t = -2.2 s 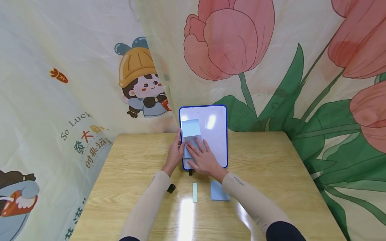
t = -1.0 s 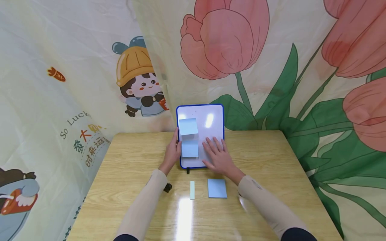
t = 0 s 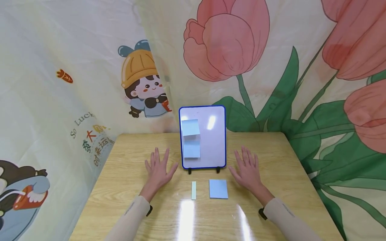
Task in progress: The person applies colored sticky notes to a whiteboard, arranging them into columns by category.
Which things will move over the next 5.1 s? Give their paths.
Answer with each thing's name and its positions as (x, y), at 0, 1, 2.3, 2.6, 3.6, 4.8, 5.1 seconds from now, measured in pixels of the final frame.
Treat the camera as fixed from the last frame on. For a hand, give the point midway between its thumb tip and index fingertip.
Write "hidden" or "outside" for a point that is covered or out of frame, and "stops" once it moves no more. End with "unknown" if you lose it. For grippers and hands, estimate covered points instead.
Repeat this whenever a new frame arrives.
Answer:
narrow pale green sticky note: (194, 190) (194, 190) (194, 190) (194, 190) (194, 186) (198, 171) (199, 167)
left hand: (171, 157) (171, 169) (179, 173) unknown
right hand: (232, 160) (208, 176) (192, 199) (192, 201) (191, 189) (195, 169) (198, 167)

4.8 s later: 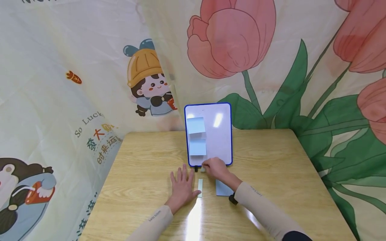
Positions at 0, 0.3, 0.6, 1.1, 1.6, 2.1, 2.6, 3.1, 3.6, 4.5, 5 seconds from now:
narrow pale green sticky note: (203, 169) (205, 165) (212, 166) (217, 154) (218, 136) (216, 120) (214, 120) (215, 121) hidden hidden hidden
right hand: (201, 167) (203, 165) (211, 163) (217, 151) (219, 134) (219, 118) (216, 123) (215, 126) (215, 126) (214, 129) (214, 134)

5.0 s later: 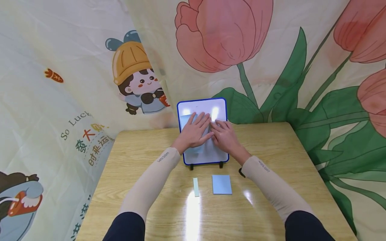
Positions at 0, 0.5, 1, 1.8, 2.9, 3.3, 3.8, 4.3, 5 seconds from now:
left hand: (211, 126) (211, 125) (211, 127) (207, 153) (184, 181) (185, 182) stops
right hand: (209, 132) (208, 126) (209, 135) (222, 148) (197, 191) (192, 193) (192, 195) (192, 196) (192, 191)

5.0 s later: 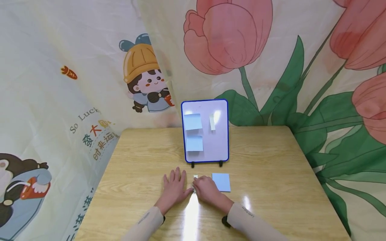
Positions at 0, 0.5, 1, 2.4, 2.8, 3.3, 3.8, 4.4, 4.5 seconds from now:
narrow pale green sticky note: (195, 182) (195, 180) (195, 178) (199, 164) (209, 150) (214, 138) (214, 138) (214, 142) (214, 142)
right hand: (192, 187) (193, 187) (193, 177) (199, 165) (210, 154) (215, 142) (215, 141) (213, 146) (213, 147)

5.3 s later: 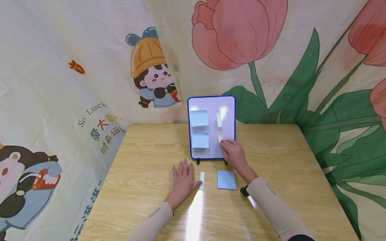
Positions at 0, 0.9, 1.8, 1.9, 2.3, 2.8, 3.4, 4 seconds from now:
left hand: (195, 173) (222, 147) stops
right hand: (219, 145) (218, 145) (217, 146) (217, 145) (220, 141) (221, 152) (220, 144) (221, 154)

